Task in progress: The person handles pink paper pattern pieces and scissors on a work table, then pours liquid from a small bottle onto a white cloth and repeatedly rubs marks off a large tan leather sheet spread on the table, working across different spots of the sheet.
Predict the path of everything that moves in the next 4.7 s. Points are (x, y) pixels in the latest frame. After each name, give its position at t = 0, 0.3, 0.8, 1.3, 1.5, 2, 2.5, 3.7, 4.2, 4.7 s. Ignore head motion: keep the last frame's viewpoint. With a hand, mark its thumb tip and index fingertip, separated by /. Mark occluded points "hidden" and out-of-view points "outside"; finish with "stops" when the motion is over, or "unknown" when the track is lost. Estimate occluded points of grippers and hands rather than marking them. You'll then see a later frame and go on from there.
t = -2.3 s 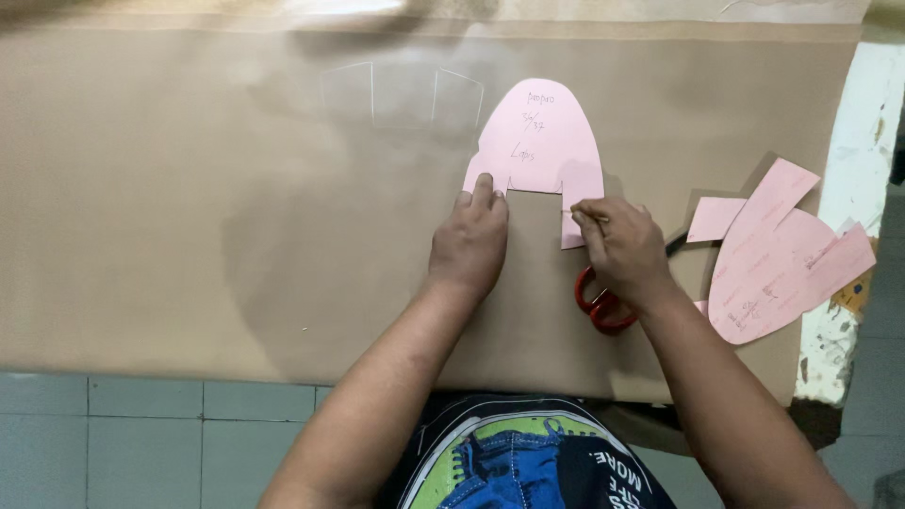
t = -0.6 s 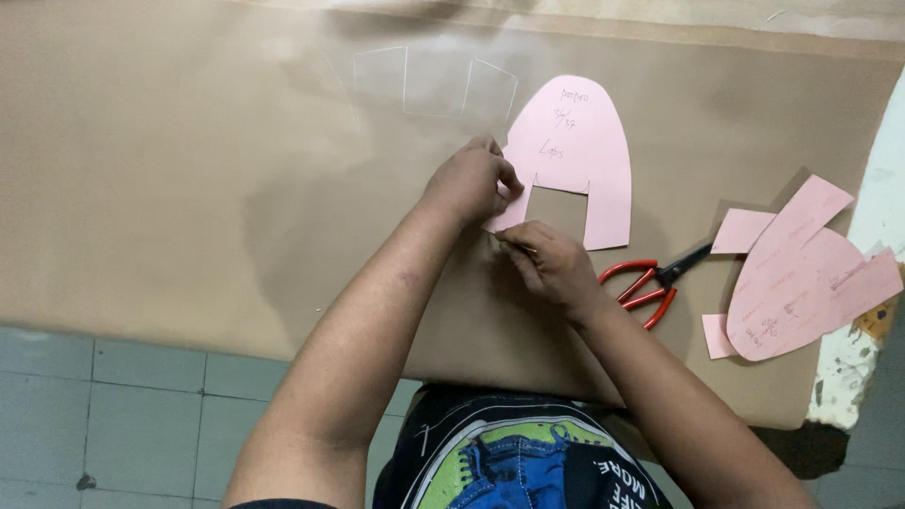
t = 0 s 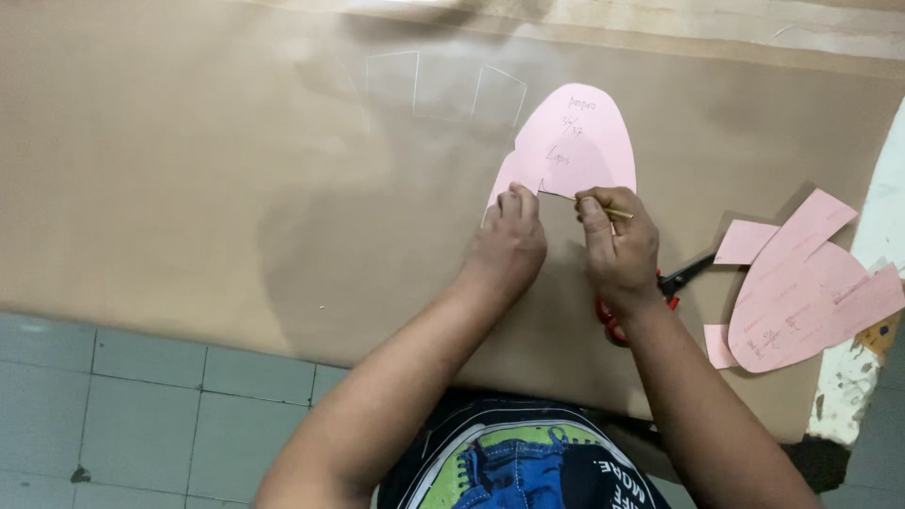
pink arch-shaped paper pattern: (571, 156) (571, 156) (512, 187) (409, 226) (409, 228) (407, 236) (409, 236) (439, 240) (418, 211) (435, 208)
thin gold marking pen: (601, 209) (644, 189) (586, 241) (593, 226) (624, 185) (639, 117) (641, 116) (520, 229) (484, 207) (504, 204)
left hand: (524, 225)/(515, 201) (526, 228)/(520, 191) (478, 243)/(440, 191) (363, 249)/(348, 218) (363, 252)/(344, 223) (365, 265)/(339, 237) (366, 265)/(343, 236) (382, 256)/(387, 243) (176, 212)/(149, 175) (152, 218)/(104, 184)
right hand: (590, 204)/(582, 202) (637, 205)/(632, 181) (561, 236)/(559, 243) (587, 209)/(564, 217) (599, 175)/(587, 172) (610, 97)/(619, 90) (614, 94)/(626, 87) (507, 236)/(511, 218) (467, 209)/(495, 192) (487, 205)/(511, 198)

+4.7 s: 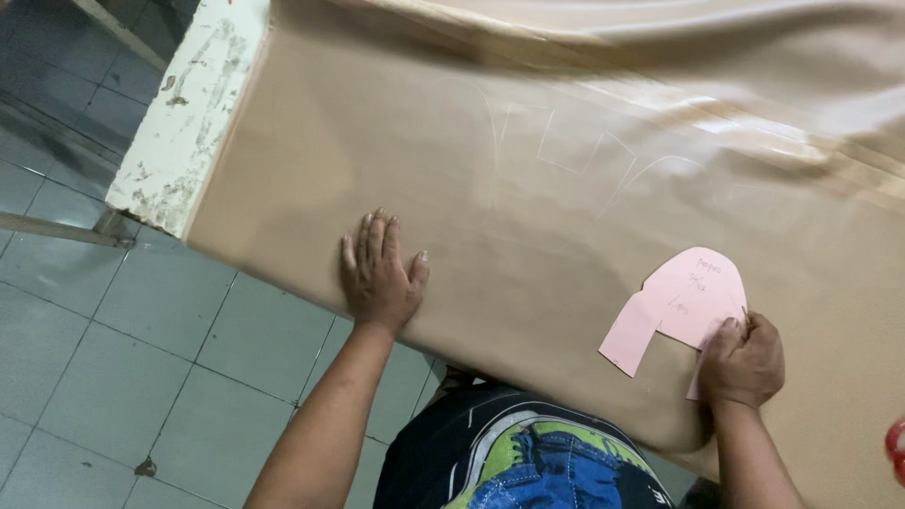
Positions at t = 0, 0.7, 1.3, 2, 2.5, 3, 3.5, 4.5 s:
pink arch-shaped paper pattern: (684, 305) (675, 308) (666, 306) (655, 301) (655, 301) (710, 358) (726, 372) outside
thin gold marking pen: (745, 317) (735, 320) (717, 317) (814, 381) outside (701, 363) (736, 406) outside
left hand: (422, 252)/(390, 214) (408, 259)/(380, 219) (385, 252)/(358, 210) (486, 302)/(471, 258) (526, 339)/(518, 288) (584, 386)/(600, 346) (587, 387)/(600, 343) (572, 381)/(575, 336)
right hand: (731, 314)/(747, 312) (722, 310)/(746, 301) (704, 307)/(731, 301) (801, 369)/(821, 363) outside (680, 385)/(704, 347) (719, 418)/(749, 399) outside

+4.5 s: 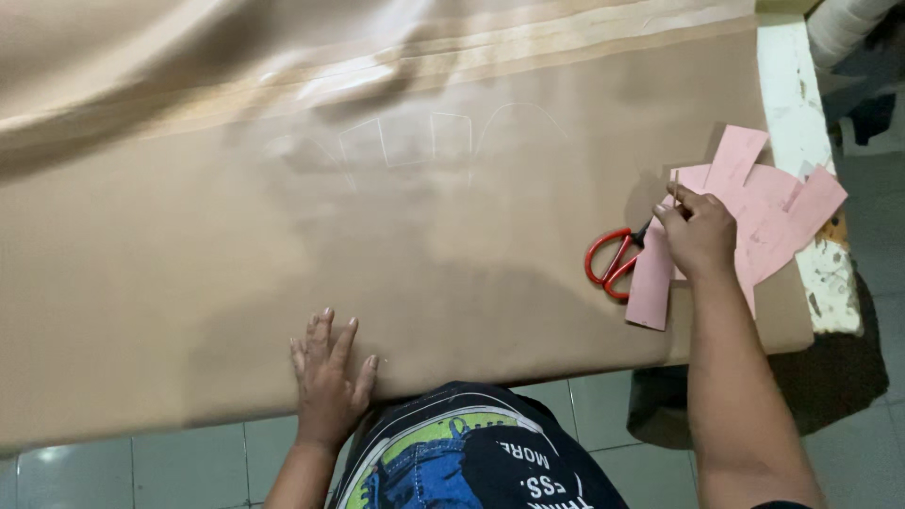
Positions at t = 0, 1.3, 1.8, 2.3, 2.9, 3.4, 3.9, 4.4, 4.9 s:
thin gold marking pen: (676, 192) hidden hidden hidden (86, 306) hidden hidden hidden hidden
white cloth: hidden hidden outside outside outside outside outside outside (44, 434)
right hand: (661, 204)/(673, 180) (242, 267)/(245, 258) (43, 276)/(45, 264) (63, 285)/(76, 275) (98, 311)/(104, 299) outside outside outside (36, 462)/(54, 440)

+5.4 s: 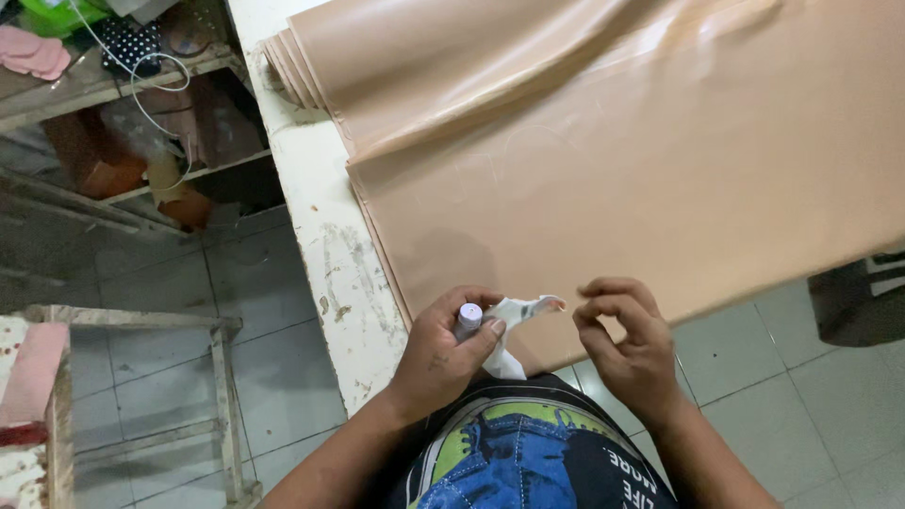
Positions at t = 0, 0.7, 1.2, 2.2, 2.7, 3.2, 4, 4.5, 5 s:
small bottle with red label: (467, 322) (497, 341) (502, 306) (496, 274) (499, 275) (502, 285) (473, 281) (418, 278) (398, 279)
white cloth: (509, 325) (591, 329) (552, 313) (535, 326) (534, 326) (531, 328) (527, 329) (609, 254) (587, 210)
left hand: (501, 328)/(502, 307) (513, 366)/(511, 327) (518, 323)/(504, 277) (495, 300)/(506, 264) (487, 303)/(503, 263) (505, 307)/(497, 267) (488, 289)/(474, 280) (442, 293)/(421, 263) (413, 285)/(381, 263)
right hand: (577, 326)/(578, 318) (592, 294)/(592, 295) (549, 304)/(538, 292) (533, 294)/(517, 285) (528, 294)/(510, 283) (523, 295)/(506, 288) (517, 298)/(501, 293) (580, 227)/(569, 219) (506, 236)/(498, 228)

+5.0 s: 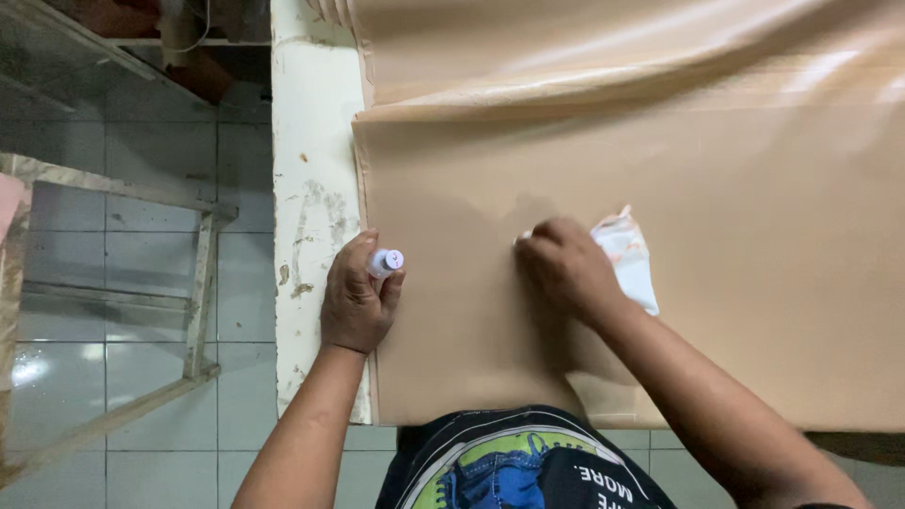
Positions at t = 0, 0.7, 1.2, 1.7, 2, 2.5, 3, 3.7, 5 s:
small bottle with red label: (383, 263) (383, 269) (389, 269) (394, 268) (395, 267) (396, 266) (394, 266) (394, 267) (402, 264)
white cloth: (626, 259) (640, 213) (627, 200) (594, 226) (598, 209) (607, 190) (638, 218) (602, 224) (580, 201)
right hand: (524, 250)/(518, 238) (538, 183)/(536, 176) (516, 157)/(517, 150) (494, 225)/(483, 216) (503, 193)/(497, 185) (498, 164)/(499, 159) (537, 170)/(538, 165) (512, 205)/(500, 194) (473, 211)/(465, 203)

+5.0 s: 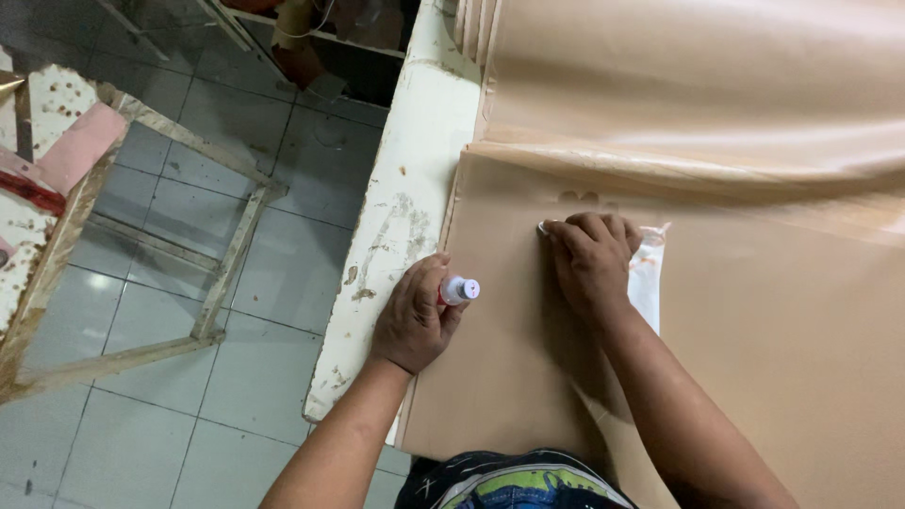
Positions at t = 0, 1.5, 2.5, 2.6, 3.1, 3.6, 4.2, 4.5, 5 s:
small bottle with red label: (455, 291) (479, 300) (485, 309) (462, 300) (450, 312) (449, 312) (445, 309) stops
white cloth: (645, 277) (539, 330) (527, 349) (542, 341) (611, 284) (582, 258) (598, 275) (584, 266) (590, 277)
left hand: (466, 297)/(443, 266) (474, 318)/(475, 277) (469, 322)/(477, 288) (466, 319)/(454, 280) (464, 323)/(437, 288) (467, 326)/(439, 286) (465, 326)/(437, 279) (462, 323)/(437, 279) (461, 318)/(437, 276)
right hand: (534, 258)/(528, 248) (535, 305)/(524, 295) (520, 307)/(506, 303) (526, 292)/(515, 284) (506, 209)/(511, 204) (472, 188)/(477, 184) (474, 247)/(463, 238) (480, 300)/(466, 289) (498, 327)/(476, 320)

